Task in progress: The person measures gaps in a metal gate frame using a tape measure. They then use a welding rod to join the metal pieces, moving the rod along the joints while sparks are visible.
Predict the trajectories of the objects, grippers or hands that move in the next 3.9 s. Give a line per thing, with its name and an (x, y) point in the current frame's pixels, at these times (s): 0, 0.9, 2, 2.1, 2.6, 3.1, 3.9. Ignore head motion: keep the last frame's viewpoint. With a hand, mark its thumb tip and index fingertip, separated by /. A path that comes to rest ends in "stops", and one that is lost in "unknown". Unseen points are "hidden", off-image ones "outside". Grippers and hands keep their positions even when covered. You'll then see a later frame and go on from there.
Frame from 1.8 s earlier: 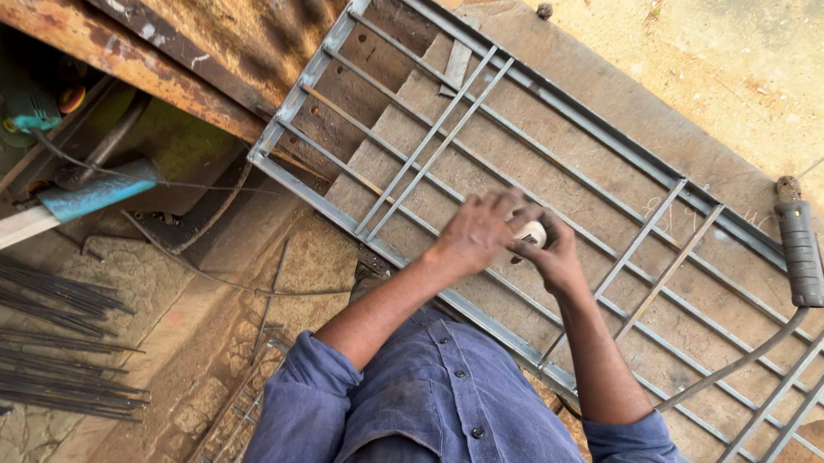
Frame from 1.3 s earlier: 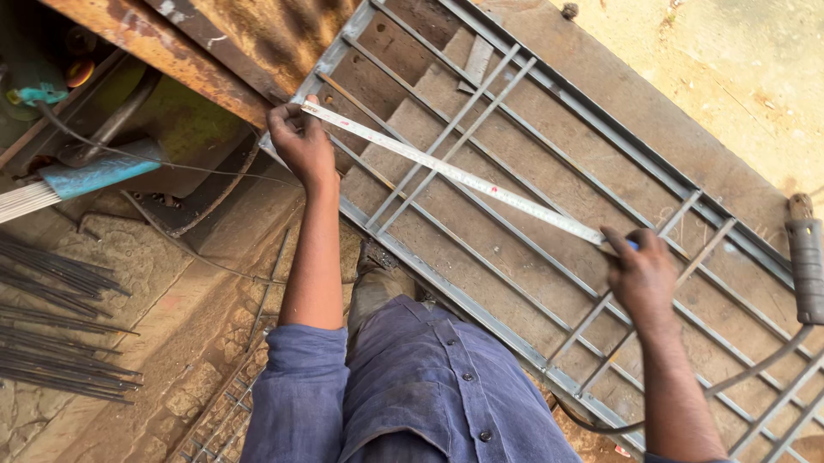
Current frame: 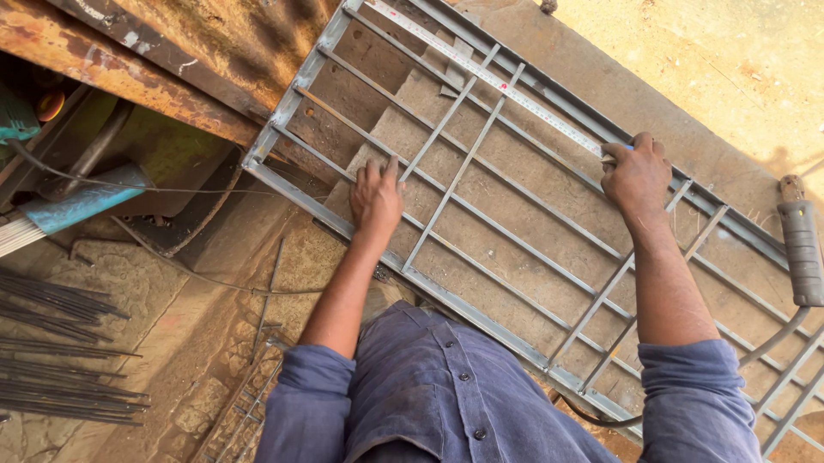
white and blue tape measure: (613, 156) (609, 156) (748, 257) (748, 260) (751, 270) stops
short steel crossbar: (430, 141) (446, 151) (466, 145) stops
short steel crossbar: (465, 165) (465, 165) (513, 167) (520, 165) (520, 166) (506, 167) (500, 167)
left hand: (403, 185)/(395, 158) (410, 204)/(415, 173) (446, 210)/(450, 183) (447, 210)/(453, 183) (451, 215)/(457, 185) (448, 217)/(454, 186) (459, 216)/(462, 190)
right hand: (606, 164)/(603, 152) (602, 167)/(598, 153) (741, 271)/(731, 255) (740, 272)/(730, 257) (741, 282)/(732, 264) (741, 283)/(733, 265) (749, 286)/(739, 269)

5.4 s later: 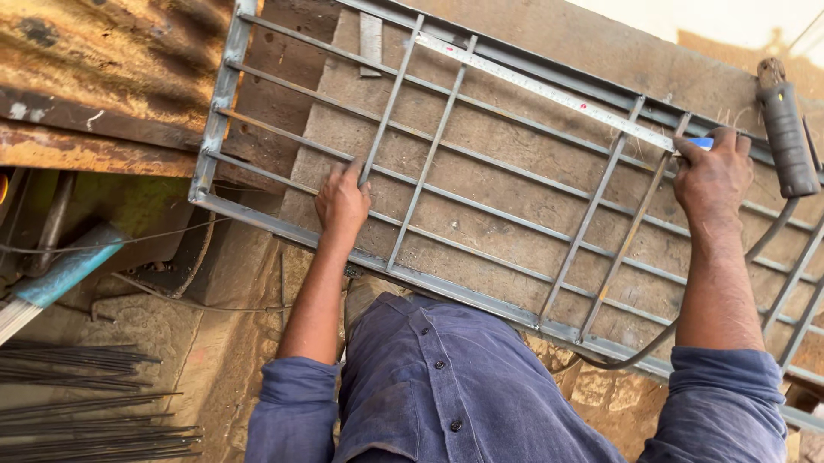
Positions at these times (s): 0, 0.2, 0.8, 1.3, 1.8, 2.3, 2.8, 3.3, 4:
white and blue tape measure: (694, 147) (691, 144) (693, 143) (699, 137) (525, 88) (517, 80) stops
left hand: (367, 188)/(357, 161) (366, 189)/(359, 160) (370, 193)/(364, 164) (371, 193)/(365, 166) (355, 203)/(346, 193) (341, 258)/(336, 256) (346, 257)/(341, 253) stops
right hand: (683, 163)/(676, 148) (682, 162)/(671, 146) (681, 161)/(674, 145) (686, 153)/(678, 135) (520, 104)/(516, 92) (517, 97)/(509, 84) (513, 100)/(507, 85) (522, 95)/(517, 82) (521, 93)/(513, 81)

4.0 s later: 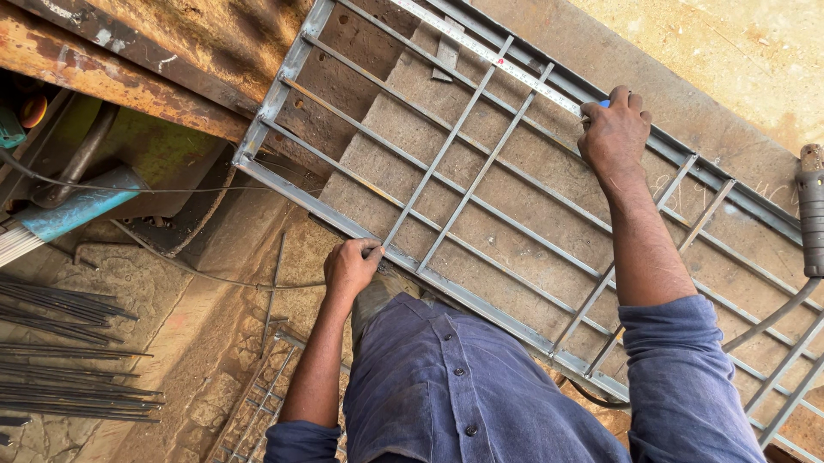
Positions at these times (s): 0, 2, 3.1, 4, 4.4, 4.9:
white and blue tape measure: (595, 112) (688, 106) stops
welding electrode holder with rod: (812, 212) (816, 205) (688, 148) (587, 151) stops
right hand: (589, 128)/(583, 114) (797, 164)/outside (669, 190)/(724, 134) (579, 198)/(615, 141) (574, 196)/(607, 140) (576, 195)/(607, 138)

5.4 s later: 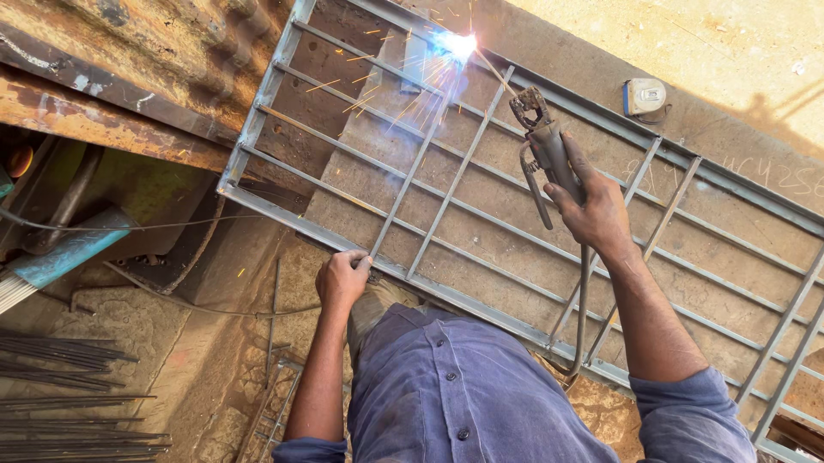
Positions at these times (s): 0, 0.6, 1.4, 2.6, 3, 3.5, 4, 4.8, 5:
white and blue tape measure: (644, 96) (644, 96) (644, 96) (455, 211) (443, 254) (452, 263) (455, 263) stops
welding electrode holder with rod: (550, 149) (585, 147) (749, 158) hidden hidden hidden hidden hidden hidden
short steel crossbar: (421, 152) (421, 152) (421, 150) (394, 155) (394, 155) (394, 155) (381, 171) (385, 181) (386, 180)
left hand: (370, 258)/(365, 256) (371, 259)/(365, 256) (368, 257)/(365, 257) (420, 229)/(419, 212) (327, 186)/(284, 174) (256, 164)/(183, 144) (388, 195)/(381, 192) (398, 202)/(390, 199) (399, 202)/(392, 198)
right hand: (546, 190)/(568, 132) (577, 178)/(609, 133) (724, 202)/(762, 164) (456, 214)/(460, 187) (441, 262)/(439, 237) (456, 274)/(451, 261) (453, 275)/(448, 263) (456, 274)/(452, 264) (457, 273)/(455, 264)

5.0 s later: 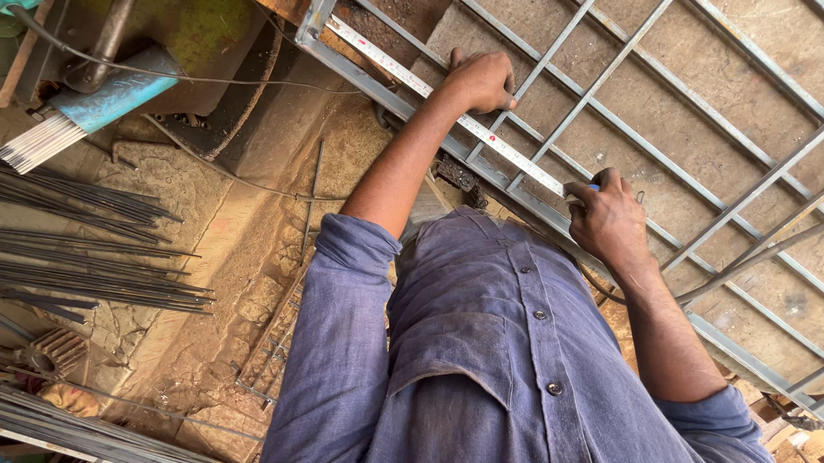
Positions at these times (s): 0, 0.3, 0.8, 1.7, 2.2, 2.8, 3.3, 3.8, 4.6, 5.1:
white and blue tape measure: (583, 194) (586, 194) (586, 195) (584, 195) (612, 218) stops
welding electrode holder with rod: hidden hidden hidden hidden hidden outside hidden hidden (602, 248) (603, 250)
short steel crossbar: (541, 64) (542, 65) (544, 69) (546, 72) (547, 62) (550, 52) (544, 47) (531, 48) (522, 43) (524, 41)
left hand: (513, 107)/(504, 101) (515, 106)/(505, 101) (516, 107)/(506, 105) (512, 109)/(503, 105) (505, 102)/(494, 97) (501, 102)/(492, 95) (506, 90)/(498, 84) (499, 93)/(488, 87) (495, 84)/(486, 78) (489, 79)/(484, 68)
right hand: (573, 204)/(569, 192) (576, 202)/(571, 190) (577, 205)/(568, 190) (570, 208)/(567, 193) (605, 231)/(581, 207) outside unknown

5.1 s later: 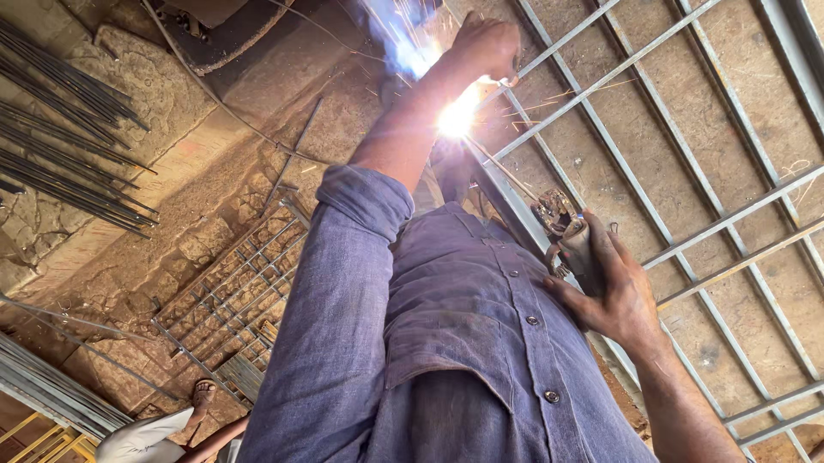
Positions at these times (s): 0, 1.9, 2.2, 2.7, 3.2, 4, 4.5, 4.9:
white and blue tape measure: (586, 238) (586, 238) (586, 238) (590, 227) (634, 212) (789, 179) (794, 150) (792, 151)
welding electrode holder with rod: (578, 247) outside outside outside stops
short steel crossbar: (551, 49) (579, 28) stops
short steel crossbar: (605, 80) (605, 80) (605, 80) (605, 80) (605, 80) (625, 72) (620, 73) (620, 76)
left hand: (505, 81)/(503, 68) (505, 100)/(498, 84) (513, 185)/(506, 177) (570, 225)/(611, 229) (606, 205)/(655, 210) (481, 165)/(475, 161) (482, 170)/(473, 169) (480, 167)/(471, 168)
right hand: (548, 287)/(590, 209) outside outside outside (608, 227)/(625, 195) (770, 199)/(775, 170) (770, 170)/(778, 142) (765, 170)/(773, 146)

